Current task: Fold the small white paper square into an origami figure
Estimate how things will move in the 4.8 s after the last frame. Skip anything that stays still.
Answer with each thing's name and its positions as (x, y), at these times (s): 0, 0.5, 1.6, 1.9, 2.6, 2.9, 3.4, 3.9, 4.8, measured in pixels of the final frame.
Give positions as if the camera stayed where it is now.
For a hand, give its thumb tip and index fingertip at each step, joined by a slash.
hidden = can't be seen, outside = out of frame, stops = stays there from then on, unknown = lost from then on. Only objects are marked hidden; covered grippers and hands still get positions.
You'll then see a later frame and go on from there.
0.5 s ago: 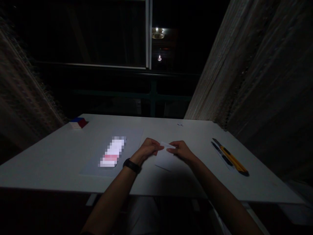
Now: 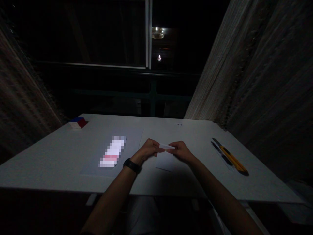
small folded white paper: (165, 157) (165, 157) (167, 159) (167, 159) (167, 158) (166, 157) (166, 156) (166, 155) (166, 150)
left hand: (166, 151)/(160, 152) (167, 151)/(159, 152) (166, 152)/(162, 153) (165, 153)/(164, 153) (166, 152)/(160, 152) (166, 150)/(159, 150) (166, 148)/(158, 148) (166, 148)/(162, 148) (162, 145)/(163, 141)
right hand: (167, 151)/(167, 151) (168, 151)/(167, 150) (162, 149)/(163, 148) (161, 148)/(162, 147) (163, 146)/(164, 146) (164, 145)/(165, 147) (166, 145)/(167, 146) (168, 148)/(167, 144) (171, 146)/(169, 142)

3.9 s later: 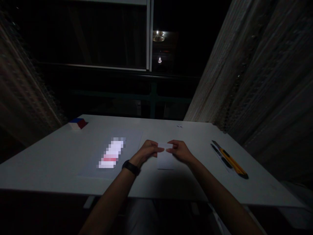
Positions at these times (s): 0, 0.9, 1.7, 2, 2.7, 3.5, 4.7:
small folded white paper: (165, 157) (166, 153) (165, 147) (165, 150) (163, 152) (164, 148) (164, 148)
left hand: (165, 150)/(162, 150) (161, 147)/(163, 143) (163, 144)/(162, 139) (165, 145)/(163, 144) (162, 143)/(159, 148) (164, 148)/(162, 142) (163, 145)/(161, 139)
right hand: (167, 150)/(167, 146) (171, 148)/(168, 144) (167, 146)/(167, 139) (166, 149)/(166, 140) (165, 152)/(165, 143) (167, 149)/(167, 139) (168, 150)/(167, 139)

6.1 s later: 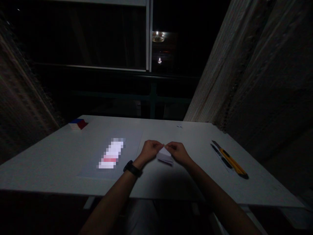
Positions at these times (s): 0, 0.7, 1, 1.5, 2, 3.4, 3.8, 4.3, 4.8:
small folded white paper: (165, 155) (163, 155) (162, 150) (171, 158) (175, 156) (167, 149) (166, 149) (165, 146) (164, 146)
left hand: (164, 146)/(164, 148) (163, 146)/(162, 148) (161, 143)/(160, 145) (165, 148)/(166, 151) (166, 148)/(167, 153) (162, 143)/(159, 146) (163, 143)/(159, 146) (163, 143)/(158, 146) (162, 142)/(157, 145)
right hand: (166, 147)/(166, 149) (170, 150)/(169, 152) (173, 148)/(172, 149) (168, 147)/(167, 148) (172, 143)/(172, 145) (170, 153)/(165, 145) (167, 162)/(162, 153) (168, 151)/(164, 150) (167, 152)/(165, 152)

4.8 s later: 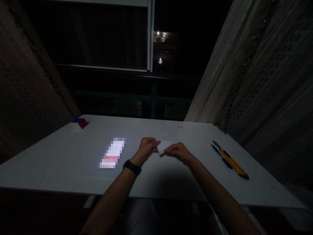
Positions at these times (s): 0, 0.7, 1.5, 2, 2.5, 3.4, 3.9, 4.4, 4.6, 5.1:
left hand: (162, 141)/(157, 144) (165, 144)/(165, 144) (163, 142)/(163, 143) (162, 141)/(162, 143) (163, 142)/(160, 143) (162, 144)/(160, 144) (161, 144)/(160, 143) (159, 139)/(161, 142) stops
right hand: (167, 152)/(165, 152) (167, 145)/(167, 148) (169, 143)/(167, 146) (169, 143)/(166, 146) (170, 143)/(169, 146) (168, 145)/(170, 137) (166, 146)/(165, 144) (167, 144)/(165, 143) stops

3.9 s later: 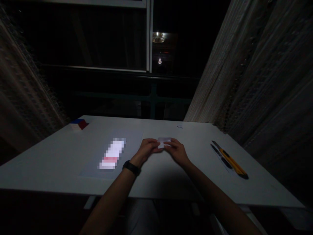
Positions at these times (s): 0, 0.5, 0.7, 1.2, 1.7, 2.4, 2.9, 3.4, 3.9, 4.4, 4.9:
small folded white paper: (164, 143) (164, 142) (164, 142) (164, 142) (164, 142) (164, 143) (164, 144) (165, 144) (165, 145) (162, 147) (163, 149)
left hand: (161, 144)/(159, 143) (158, 139)/(161, 142) (159, 139)/(162, 143) (159, 141)/(162, 144) (158, 139)/(163, 143) (159, 138)/(163, 144) (161, 143)/(164, 146) (165, 146)/(164, 148) (162, 146)/(163, 146) (161, 146)/(161, 141) (162, 144)/(160, 145)
right hand: (165, 147)/(164, 144) (167, 145)/(164, 144) (168, 143)/(166, 143) (168, 144)/(164, 143) (169, 144)/(164, 143) (168, 146)/(164, 144) (168, 146)/(166, 144) (167, 146)/(171, 139) (166, 146)/(166, 137) stops

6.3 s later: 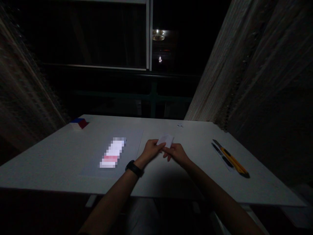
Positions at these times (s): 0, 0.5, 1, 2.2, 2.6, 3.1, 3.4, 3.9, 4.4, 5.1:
left hand: (165, 144)/(164, 148) (165, 145)/(163, 149) (165, 143)/(166, 143) (161, 139)/(163, 142) (162, 139)/(163, 142) (163, 143)/(165, 145) (160, 143)/(164, 143) (161, 141)/(165, 142) (162, 143)/(163, 144) (161, 140)/(163, 144)
right hand: (164, 148)/(163, 152) (171, 141)/(173, 140) (171, 140)/(174, 144) (167, 145)/(166, 141) stops

